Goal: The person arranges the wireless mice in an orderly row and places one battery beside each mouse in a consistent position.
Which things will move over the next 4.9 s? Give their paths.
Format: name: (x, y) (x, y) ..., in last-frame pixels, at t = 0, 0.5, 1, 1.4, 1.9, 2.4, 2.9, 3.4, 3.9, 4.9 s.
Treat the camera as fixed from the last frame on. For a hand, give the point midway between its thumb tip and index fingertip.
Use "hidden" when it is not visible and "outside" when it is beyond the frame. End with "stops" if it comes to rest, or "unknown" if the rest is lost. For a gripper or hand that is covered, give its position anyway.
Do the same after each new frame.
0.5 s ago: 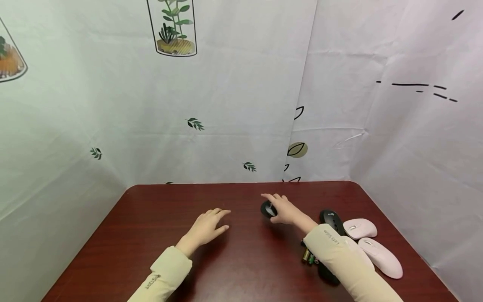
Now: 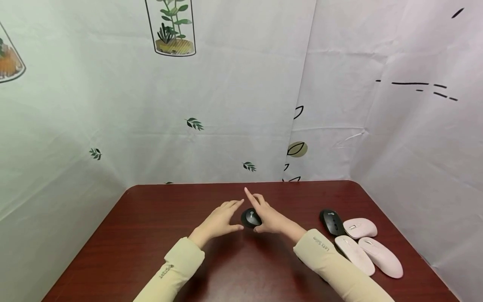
black wireless mouse: (253, 219) (246, 223) (251, 218) (243, 207) (222, 207) (209, 210) (202, 219) (199, 221) (194, 221) (195, 218)
left hand: (240, 215) (241, 227) (230, 226) (214, 226) (173, 222) (165, 222) (166, 222) (170, 221) (173, 218) (183, 213)
right hand: (246, 211) (239, 217) (244, 216) (237, 209) (216, 210) (200, 215) (191, 227) (186, 225) (181, 226) (226, 194)

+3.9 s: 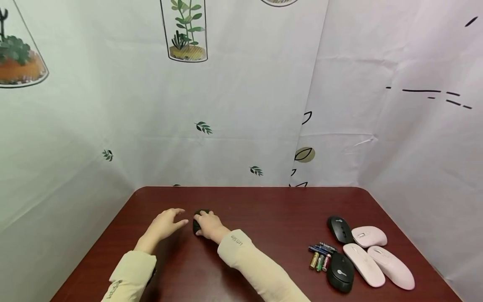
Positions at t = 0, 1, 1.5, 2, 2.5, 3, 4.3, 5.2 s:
left hand: (180, 220) (190, 216) (193, 216) (196, 215) (196, 217) (197, 217) (199, 220) (203, 218)
right hand: (189, 228) (234, 197) (266, 195) (295, 193) (322, 197) (351, 218) (362, 241) (361, 235)

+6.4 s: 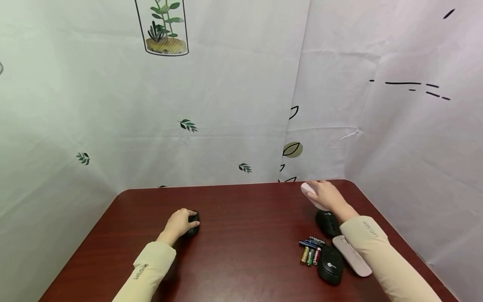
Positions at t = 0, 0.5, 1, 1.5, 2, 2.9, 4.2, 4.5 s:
small pale pink mouse: (315, 196) (279, 198) (248, 206) (231, 212) (228, 216) (230, 218) stops
left hand: (192, 221) (192, 221) (192, 221) (192, 221) (191, 221) (191, 220) (211, 214) (223, 216)
right hand: (306, 189) (269, 190) (236, 198) (219, 204) (218, 207) (218, 208) (225, 201) (231, 205)

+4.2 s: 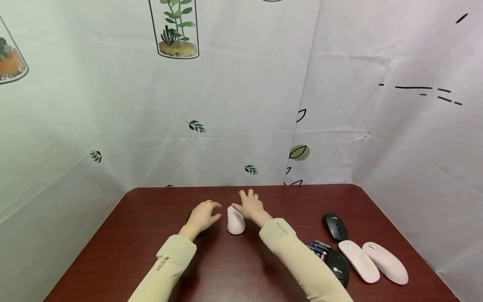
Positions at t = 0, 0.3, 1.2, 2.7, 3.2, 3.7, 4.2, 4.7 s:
black mouse with white logo: (338, 268) (338, 268) (338, 268) hidden hidden hidden (308, 233) (282, 219)
left hand: (217, 214) (228, 217) (237, 223) stops
right hand: (231, 202) (237, 206) (284, 207) unknown

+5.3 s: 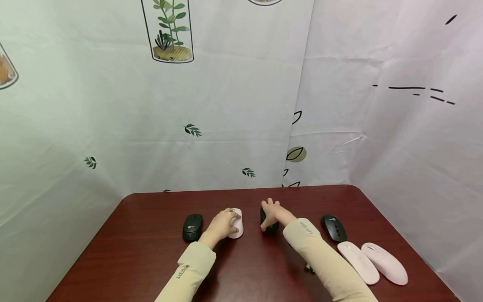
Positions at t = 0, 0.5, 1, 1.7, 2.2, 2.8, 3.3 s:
left hand: (235, 227) (236, 227) (236, 226) (236, 226) (235, 223) (222, 218) (205, 222)
right hand: (259, 220) (256, 219) (257, 220) (258, 221) (260, 218) (266, 210) (291, 212)

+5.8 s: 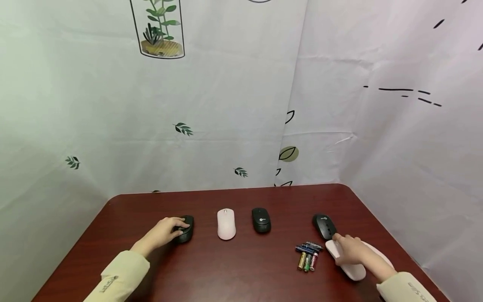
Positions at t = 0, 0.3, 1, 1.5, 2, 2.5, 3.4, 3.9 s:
flat pale pink mouse: (346, 260) (332, 248) (270, 247) (230, 258) (185, 273) (176, 277) stops
right hand: (334, 254) (319, 242) (254, 240) (212, 254) (166, 269) (157, 272) (160, 262) (186, 243)

